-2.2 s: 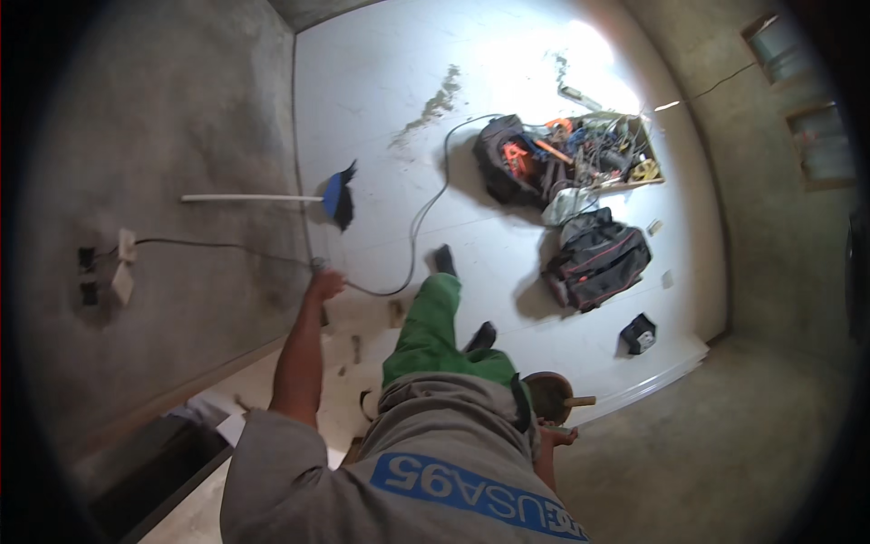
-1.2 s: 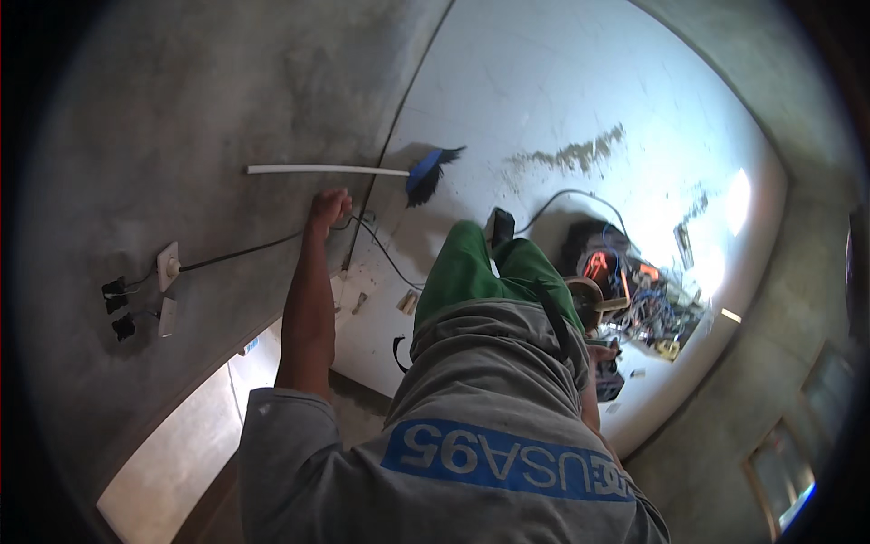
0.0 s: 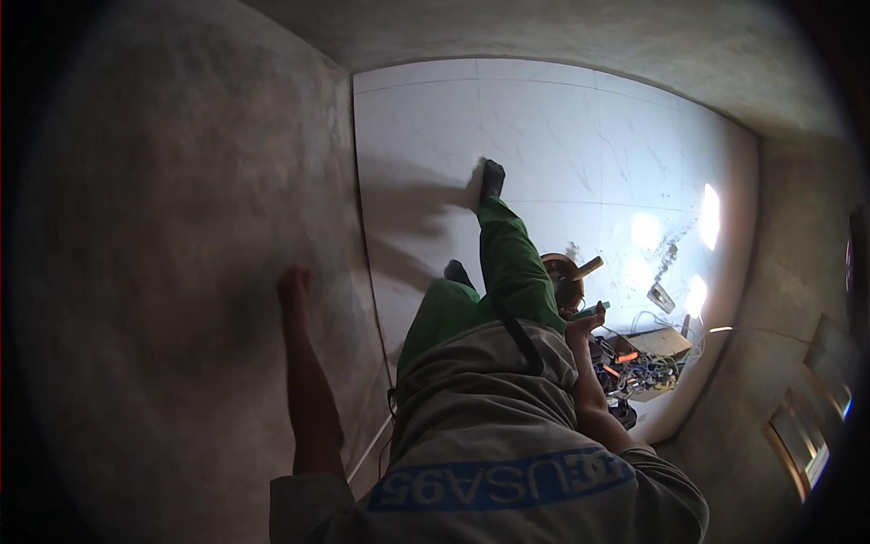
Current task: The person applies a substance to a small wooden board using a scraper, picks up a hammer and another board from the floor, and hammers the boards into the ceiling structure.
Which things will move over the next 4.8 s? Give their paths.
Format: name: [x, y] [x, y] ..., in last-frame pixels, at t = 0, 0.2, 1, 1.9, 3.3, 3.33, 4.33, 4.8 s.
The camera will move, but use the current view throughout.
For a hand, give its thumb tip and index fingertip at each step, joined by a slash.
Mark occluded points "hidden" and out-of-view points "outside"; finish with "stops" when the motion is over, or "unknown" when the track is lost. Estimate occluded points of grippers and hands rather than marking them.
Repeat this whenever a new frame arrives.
orange mortar bucket with trowel: [561, 282] [560, 258] [532, 145] [536, 150] stops
green foam float: [586, 314] [587, 280] [557, 149] [490, 286] [471, 448] [471, 452] [517, 419] [494, 421]
left hand: [306, 273]/[308, 274] [361, 316]/[364, 315] [335, 289]/[333, 296] [387, 154]/[384, 160] [459, 448]/[460, 432] [456, 452]/[456, 436] [507, 423]/[522, 413] [470, 433]/[475, 425]
right hand: [604, 307]/[588, 304] [596, 267]/[581, 263] [565, 146]/[554, 150] [473, 285]/[473, 289] [457, 456]/[458, 444] [457, 457]/[458, 446] [449, 443]/[441, 435] [457, 426]/[454, 423]

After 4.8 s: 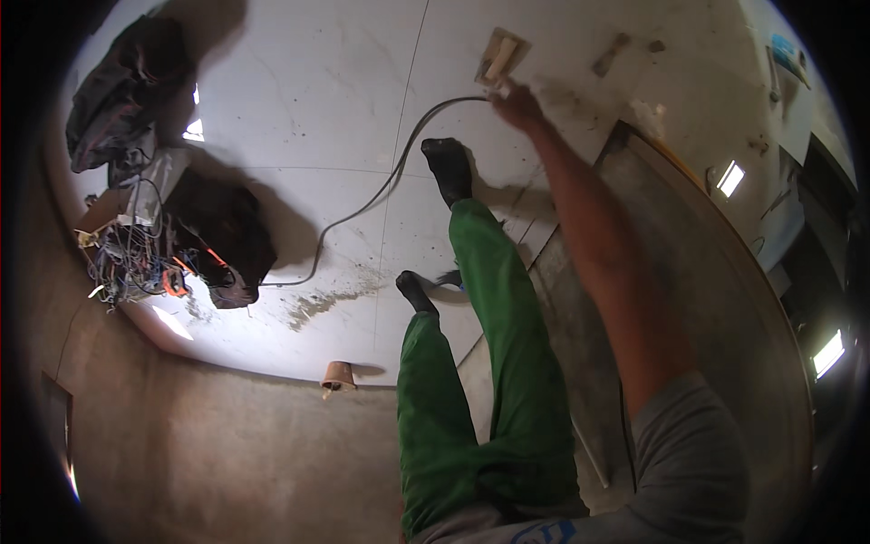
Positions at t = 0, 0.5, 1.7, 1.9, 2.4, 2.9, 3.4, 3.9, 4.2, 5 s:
green foam float: [381, 460] [413, 477] [376, 515] [390, 518] [395, 497] [370, 514] [342, 493] [314, 438] [314, 454] [324, 505]
wooden plastering float: [500, 58] [488, 128] [381, 494] [408, 490] [417, 522] [385, 518] [346, 489] [308, 415] [308, 431] [308, 387]
left hand: [409, 469]/[401, 469] [421, 473]/[420, 475] [381, 525]/[378, 508] [391, 526]/[394, 512] [380, 494]/[397, 495] [382, 516]/[382, 510] [342, 488]/[345, 485] [309, 426]/[307, 426] [303, 439]/[309, 438] [299, 438]/[314, 440]
right hand: [496, 92]/[506, 79] [529, 120]/[502, 104] [391, 494]/[382, 487] [412, 489]/[407, 483] [418, 521]/[407, 515] [382, 518]/[386, 511] [463, 470]/[464, 464] [532, 404]/[526, 404] [534, 359]/[533, 351] [629, 146]/[628, 149]

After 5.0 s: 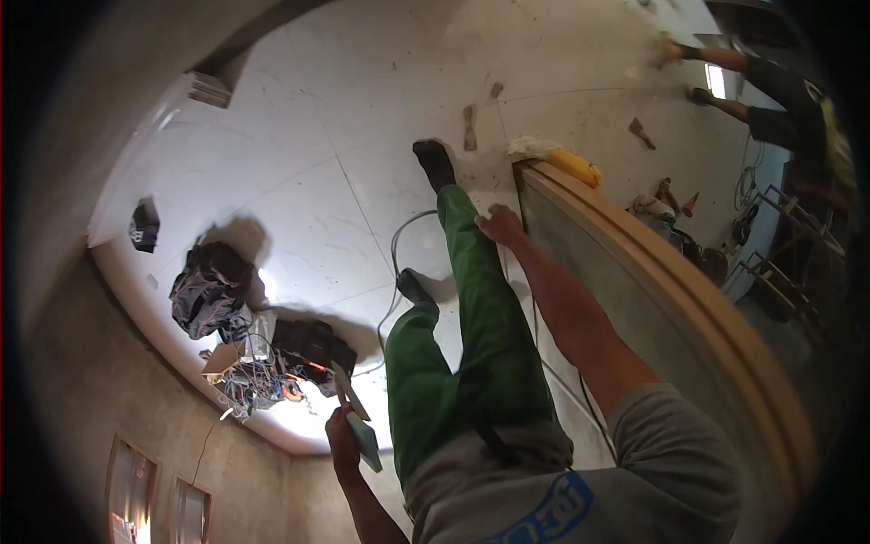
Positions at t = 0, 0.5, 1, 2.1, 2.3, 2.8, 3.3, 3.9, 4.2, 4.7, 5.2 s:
green foam float: [363, 441] [419, 350] [400, 400] [408, 512] [425, 504] [457, 511] [441, 520] [443, 524] [445, 525] [453, 524] [457, 518]
wooden plastering float: [348, 390] [423, 309] [384, 334] [382, 503] [397, 498] [433, 505] [418, 518] [427, 521] [430, 521] [437, 518] [432, 512]
metal putty scraper: [469, 126] [469, 126] [415, 226] [383, 526] [436, 528] [445, 528] [430, 529] [419, 526] [419, 525] [424, 522] [439, 522]
left hand: [348, 409]/[357, 414] [417, 317]/[426, 325] [375, 366]/[383, 345] [387, 515]/[382, 492] [404, 509]/[402, 488] [441, 510]/[435, 501] [422, 522]/[418, 514] [429, 524]/[431, 519] [432, 525]/[433, 518] [435, 521]/[440, 516] [439, 516]/[439, 512]
right hand: [478, 220]/[492, 212] [484, 108]/[496, 99] [438, 229]/[424, 234] [397, 527]/[392, 516] [448, 531]/[444, 523] [456, 528]/[461, 524] [440, 529]/[436, 526] [427, 526]/[424, 523] [426, 525]/[423, 521] [432, 522]/[429, 518] [447, 524]/[446, 519]

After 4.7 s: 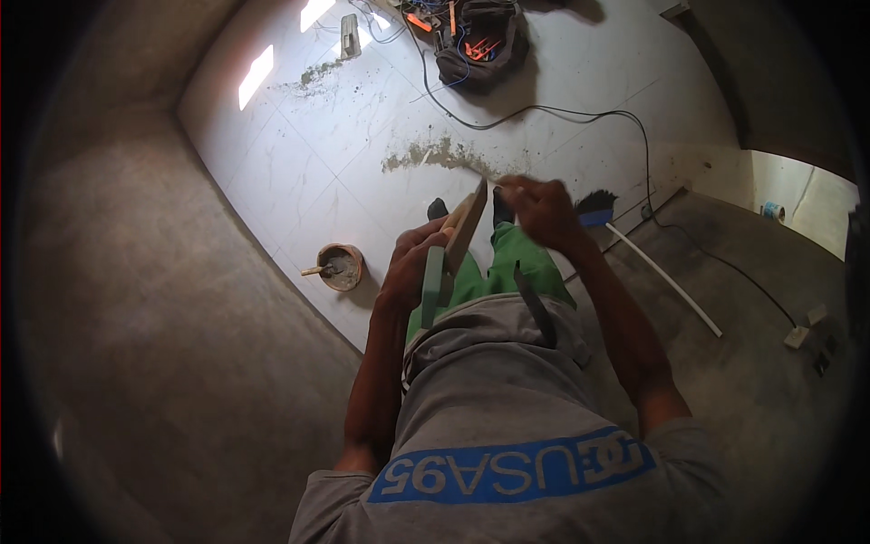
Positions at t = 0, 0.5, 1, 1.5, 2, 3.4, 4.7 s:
green foam float: [435, 284] [452, 284] [461, 290] [462, 289] [469, 283] [446, 298] [463, 295]
wooden plastering float: [466, 223] [459, 210] [471, 217] [470, 221] [470, 208] [450, 216] [439, 211]
metal putty scraper: [492, 175] [494, 220] [489, 233] [493, 262] [489, 213] [485, 193] [502, 225]
left hand: [443, 226]/[458, 232] [442, 235]/[461, 228] [452, 242]/[474, 235] [449, 246]/[467, 241] [458, 242]/[472, 231] [447, 264]/[446, 245] [433, 252]/[455, 244]
right hand: [509, 194]/[501, 187] [514, 239]/[508, 233] [504, 241]/[503, 244] [514, 268]/[512, 271] [503, 218]/[503, 221] [519, 206]/[507, 200] [531, 233]/[516, 229]

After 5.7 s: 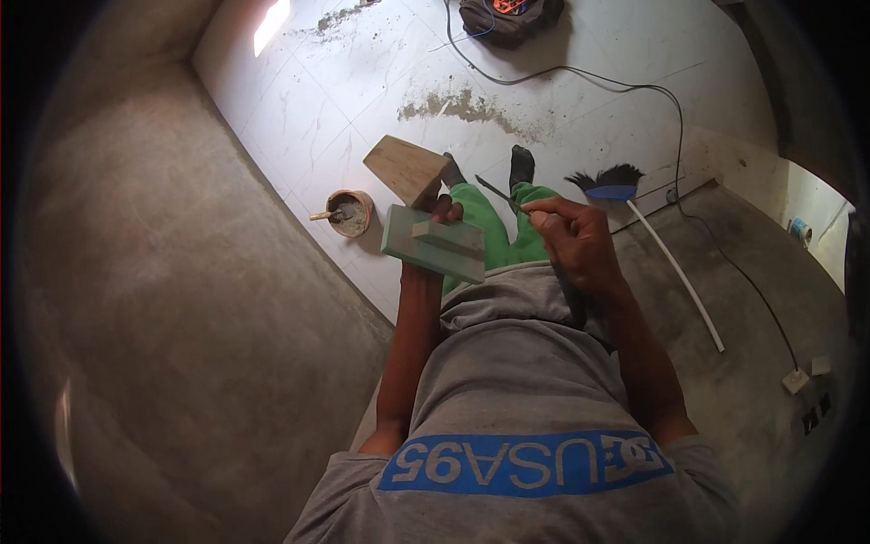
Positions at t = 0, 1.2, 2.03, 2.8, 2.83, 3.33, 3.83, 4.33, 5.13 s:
green foam float: [434, 243] [469, 248] [482, 242] [493, 230] [495, 230] [534, 140] hidden hidden hidden
wooden plastering float: [405, 169] [445, 181] [437, 174] [441, 163] [443, 164] [437, 162] [444, 171] [482, 198] [496, 204]
metal putty scraper: [503, 196] [472, 160] [511, 185] [507, 183] [497, 170] [593, 140] [480, 225] [493, 205] [535, 158]
left hand: [405, 205]/[432, 185] [451, 192]/[470, 188] [463, 186]/[460, 174] [471, 182]/[456, 174] [469, 179]/[455, 172] [446, 184]/[448, 162] [442, 194]/[450, 176] [463, 204]/[483, 189] [479, 211]/[497, 201]
right hand: [532, 223]/[518, 221] [503, 198]/[494, 196] [526, 183]/[522, 186] [523, 190]/[521, 192] [536, 183]/[533, 187] [602, 169]/[592, 177] [509, 238]/[510, 227] [513, 230]/[519, 231] [543, 192]/[549, 191]

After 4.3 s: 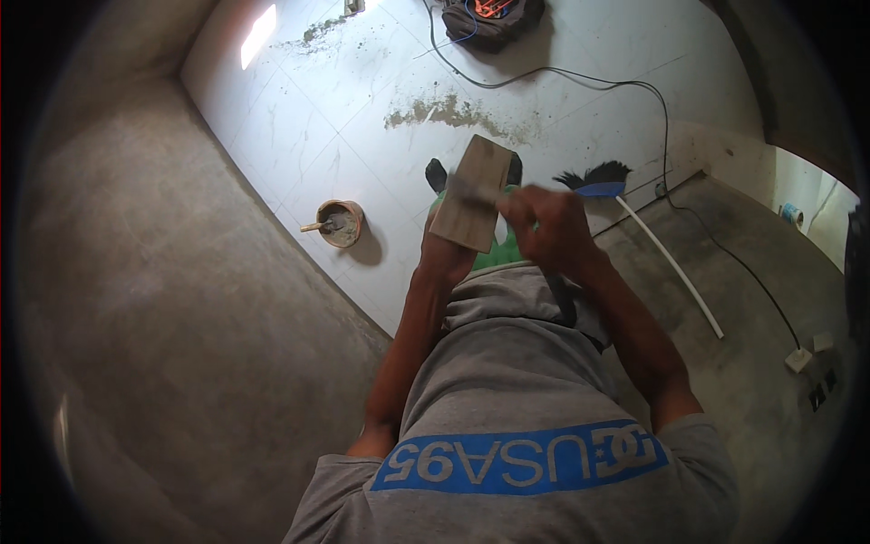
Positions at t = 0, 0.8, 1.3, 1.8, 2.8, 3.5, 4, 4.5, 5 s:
wooden plastering float: [472, 193] [485, 198] [474, 192] [483, 190] [491, 196] [465, 184] [487, 192] [489, 186] [478, 185]
metal putty scraper: [483, 197] [522, 150] [493, 230] [486, 206] [505, 211] [531, 209] [495, 205] [519, 170] [527, 165]
left hand: [453, 199]/[472, 185] [469, 206]/[486, 196] [466, 195]/[480, 192] [475, 191]/[487, 194] [480, 198]/[494, 211] [457, 190]/[475, 193] [474, 187]/[487, 188] [475, 183]/[491, 179] [463, 186]/[479, 176]
right hand: [503, 221]/[509, 222] [531, 183]/[537, 182] [510, 241]/[525, 241] [519, 210]/[541, 227] [536, 214]/[554, 224] [548, 235]/[564, 242] [516, 225]/[534, 235] [525, 204]/[532, 208] [537, 200]/[542, 205]

